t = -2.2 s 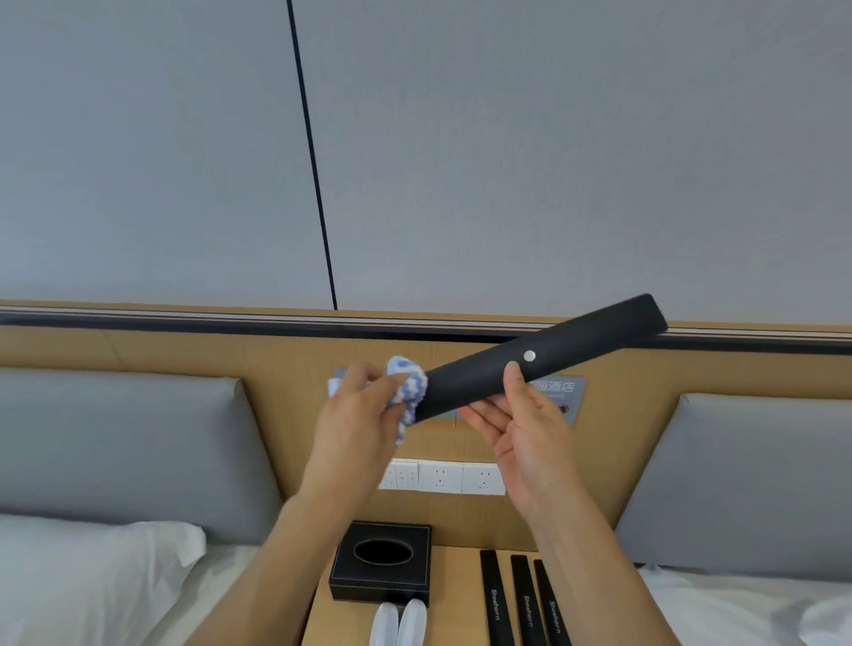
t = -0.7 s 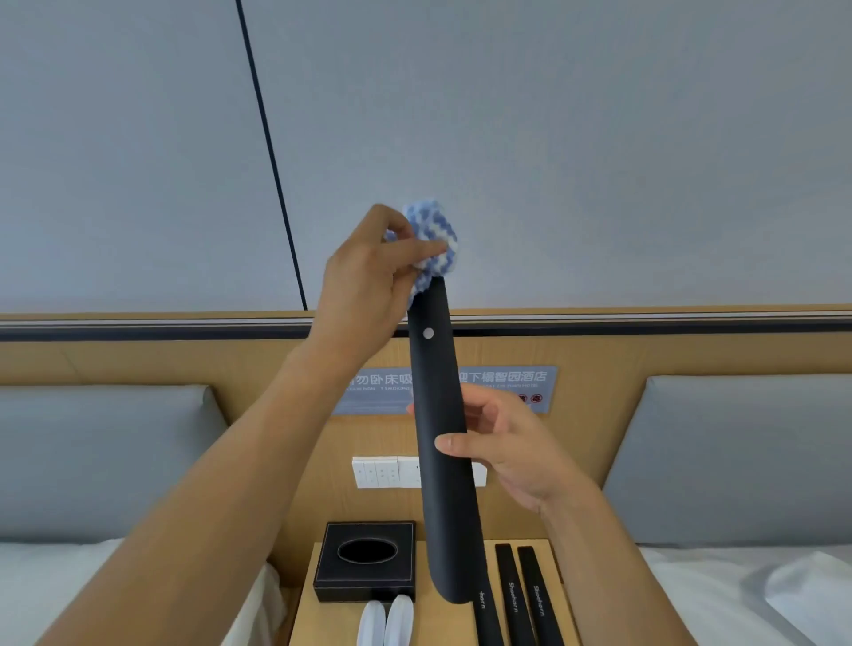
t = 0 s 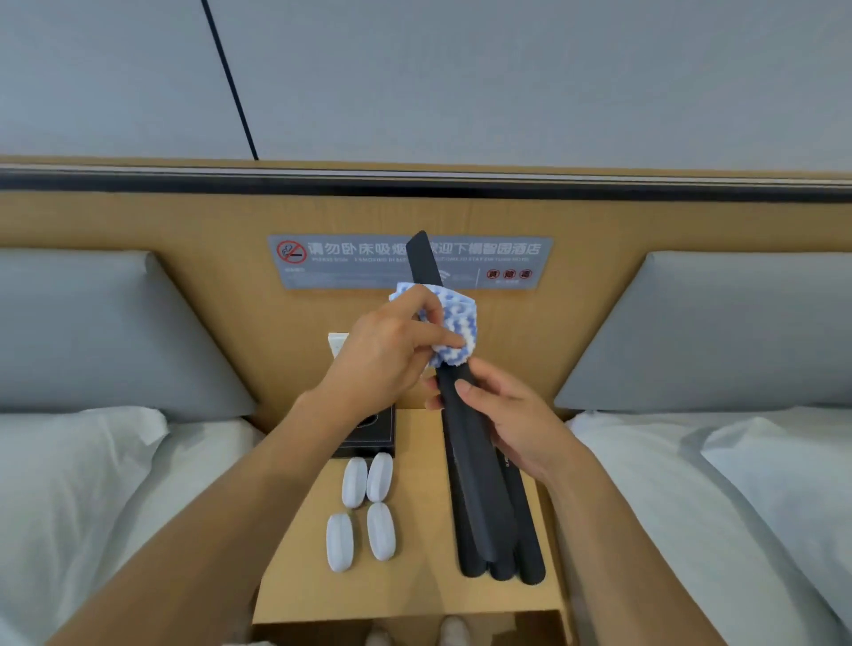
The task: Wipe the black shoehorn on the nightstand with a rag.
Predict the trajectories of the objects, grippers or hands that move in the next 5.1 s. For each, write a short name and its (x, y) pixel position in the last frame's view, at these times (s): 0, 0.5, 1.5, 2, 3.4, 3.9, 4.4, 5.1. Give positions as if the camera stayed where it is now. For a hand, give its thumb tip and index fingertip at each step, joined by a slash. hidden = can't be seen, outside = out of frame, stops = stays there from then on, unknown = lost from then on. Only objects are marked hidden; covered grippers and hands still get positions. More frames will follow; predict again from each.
black shoehorn: (461, 406) (454, 477) (428, 483) stops
blue and white striped rag: (449, 321) (393, 386) (367, 431) (366, 408) (426, 316) (402, 334) (398, 333) (365, 330)
left hand: (423, 345)/(453, 346) (375, 394)/(394, 378) (353, 434)/(367, 418) (351, 391)/(361, 376) (385, 239)/(389, 241) (410, 255)/(407, 240) (386, 291)/(381, 299) (351, 214)/(367, 243)
right hand: (455, 380)/(434, 364) (443, 489)/(454, 432) (427, 500)/(431, 460) (396, 413)/(392, 395) (475, 311)/(468, 291) (391, 274)/(395, 272) (452, 258)/(442, 262) (418, 300)/(404, 289)

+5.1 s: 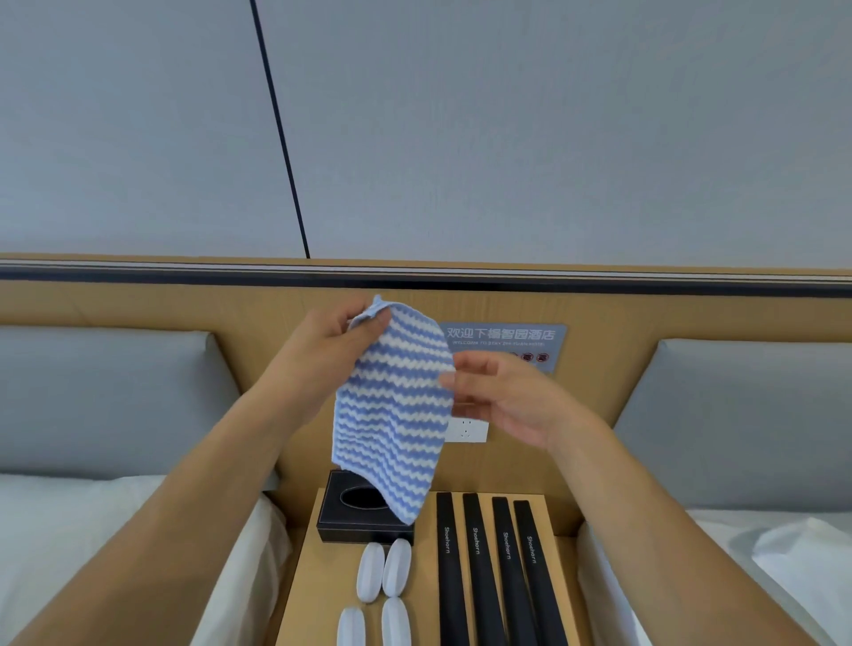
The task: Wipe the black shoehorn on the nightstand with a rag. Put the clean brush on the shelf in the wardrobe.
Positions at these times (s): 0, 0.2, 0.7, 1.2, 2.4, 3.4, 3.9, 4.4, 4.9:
blue and white striped rag: (393, 406) (389, 409) (415, 438) (406, 436) (377, 471) (299, 551) (304, 558) (308, 552) (308, 552)
left hand: (386, 308)/(398, 331) (379, 313)/(394, 338) (400, 418)/(405, 397) (392, 424)/(390, 382) (365, 468)/(366, 453) (300, 567)/(294, 552) (323, 595)/(333, 555) (349, 553)/(344, 547) (377, 553)/(365, 550)
right hand: (441, 381)/(428, 370) (425, 402)/(418, 391) (451, 380)/(437, 384) (445, 420)/(446, 378) (413, 444)/(414, 439) (340, 570)/(343, 560) (391, 562)/(386, 554) (403, 562)/(407, 550) (401, 553)/(406, 545)

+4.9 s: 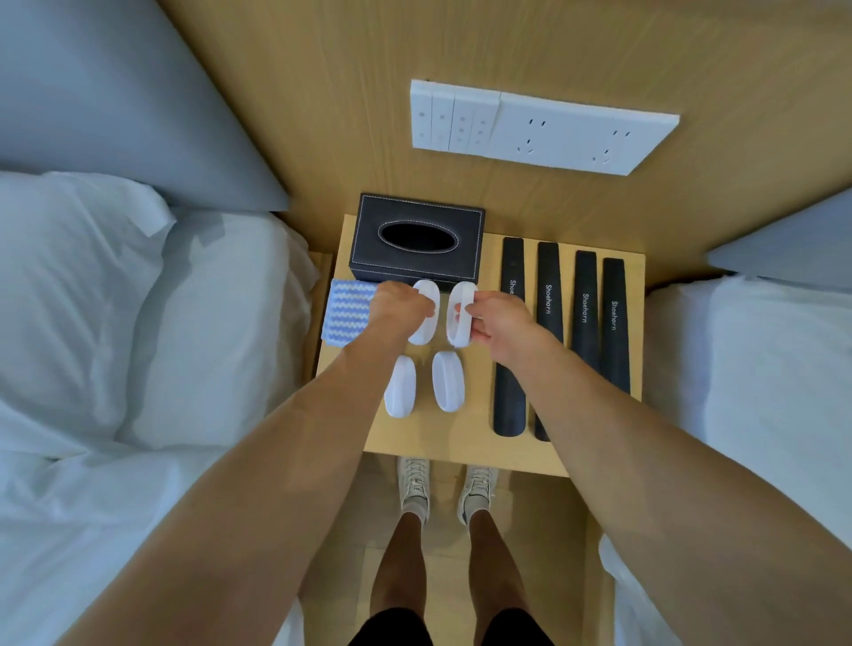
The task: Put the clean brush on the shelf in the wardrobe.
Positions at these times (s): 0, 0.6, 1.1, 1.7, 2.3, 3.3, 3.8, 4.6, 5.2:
white scrub brush: (425, 312) (747, 117) hidden hidden hidden hidden hidden hidden hidden
white scrub brush: (461, 314) (812, 182) hidden hidden hidden hidden hidden hidden hidden
left hand: (433, 306)/(416, 299) (728, 110)/(749, 77) unknown
right hand: (467, 311)/(469, 300) outside unknown

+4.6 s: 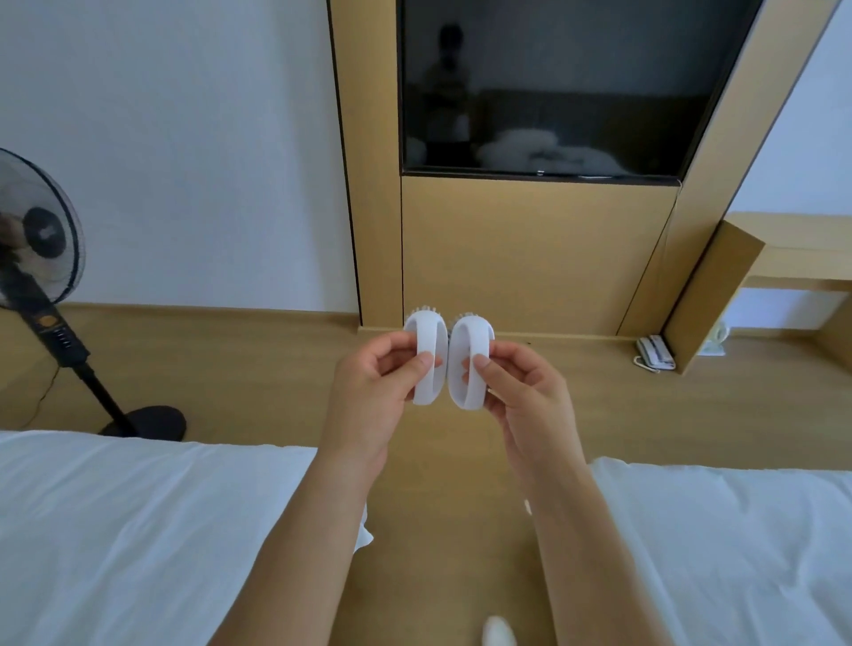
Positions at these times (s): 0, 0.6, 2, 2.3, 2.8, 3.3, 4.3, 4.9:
white scrub brush: (426, 356) (506, 226) (351, 149) (325, 131) (276, 132) (204, 122) (82, 117) outside
white scrub brush: (470, 361) (532, 233) (366, 149) (338, 132) (284, 134) (215, 123) (92, 119) (7, 121)
left hand: (428, 355)/(432, 337) (507, 226)/(508, 216) (351, 148)/(351, 144) (326, 131)/(325, 128) (277, 132)/(276, 126) (205, 122)/(204, 117) (82, 116)/(76, 112) outside
right hand: (477, 360)/(473, 350) (536, 232)/(534, 226) (367, 150)/(366, 145) (340, 131)/(337, 130) (287, 133)/(283, 130) (217, 123)/(213, 120) (94, 117)/(89, 116) (8, 120)/(2, 116)

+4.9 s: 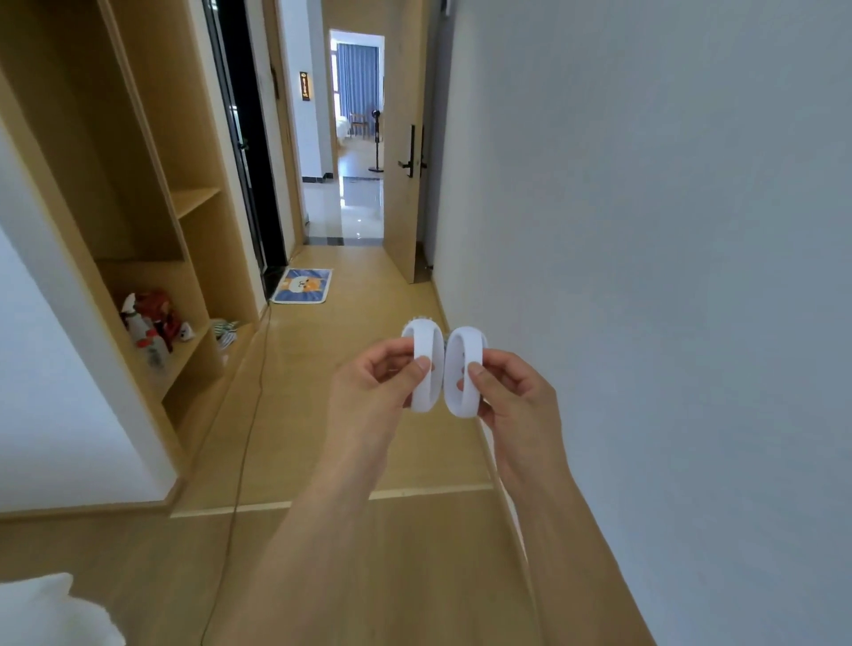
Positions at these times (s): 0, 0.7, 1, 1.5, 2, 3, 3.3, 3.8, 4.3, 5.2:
white scrub brush: (423, 365) (356, 244) (349, 206) (345, 191) (322, 158) (266, 153) (241, 157) (196, 152) (158, 154) (120, 174)
white scrub brush: (465, 372) (378, 242) (367, 203) (359, 187) (334, 159) (276, 147) (251, 150) (207, 145) (169, 144) (127, 166)
left hand: (424, 359)/(427, 341) (357, 237)/(357, 228) (350, 199)/(349, 195) (344, 186)/(345, 180) (321, 156)/(322, 147) (267, 147)/(264, 144) (241, 151)/(239, 147) (196, 146)/(192, 141) (159, 146)/(153, 143) (119, 165)/(116, 164)
right hand: (471, 368)/(467, 353) (382, 242)/(380, 235) (370, 203)/(367, 197) (361, 188)/(358, 184) (337, 160)/(335, 156) (278, 155)/(274, 144) (251, 156)/(246, 149) (207, 150)/(202, 144) (168, 149)/(164, 142) (122, 165)/(116, 167)

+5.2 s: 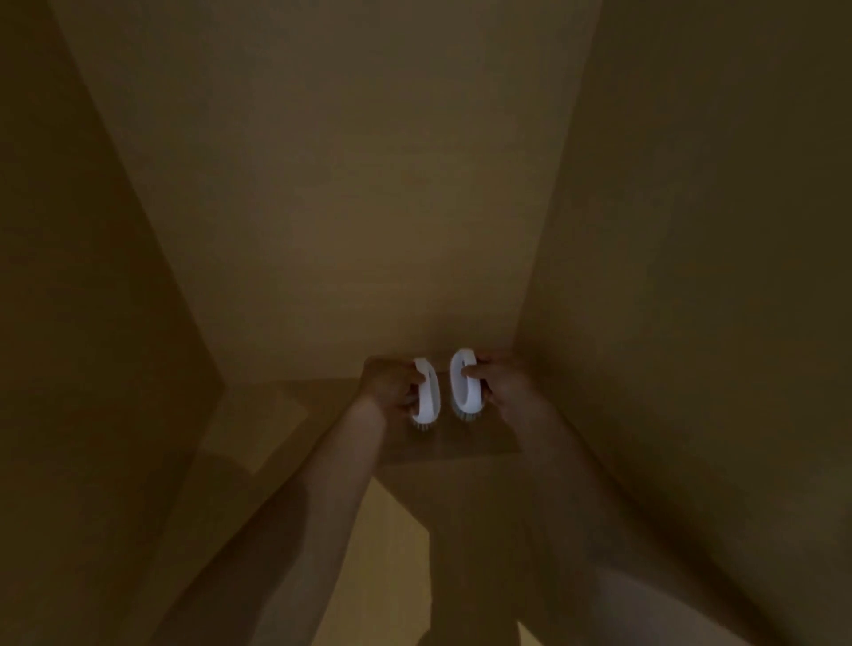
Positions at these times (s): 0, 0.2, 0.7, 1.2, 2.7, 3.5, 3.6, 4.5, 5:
white scrub brush: (425, 392) (424, 395) (421, 404) (413, 387) (423, 406) (470, 390) stops
white scrub brush: (466, 384) (468, 392) (473, 400) (476, 399) (504, 379) stops
left hand: (419, 382)/(424, 373) (420, 385)/(422, 381) (422, 381)/(419, 370) (477, 418)/(475, 367) (442, 408)/(439, 355) (482, 405)/(467, 354) (483, 401)/(466, 352) (436, 364)/(418, 329) (367, 423)/(347, 375)
right hand: (462, 372)/(466, 359) (465, 379)/(470, 369) (473, 384)/(480, 381) (507, 402)/(504, 383) (507, 434)/(502, 412) (511, 437)/(505, 412) (511, 436)/(505, 411) (494, 434)/(493, 413) (398, 448)/(425, 413)

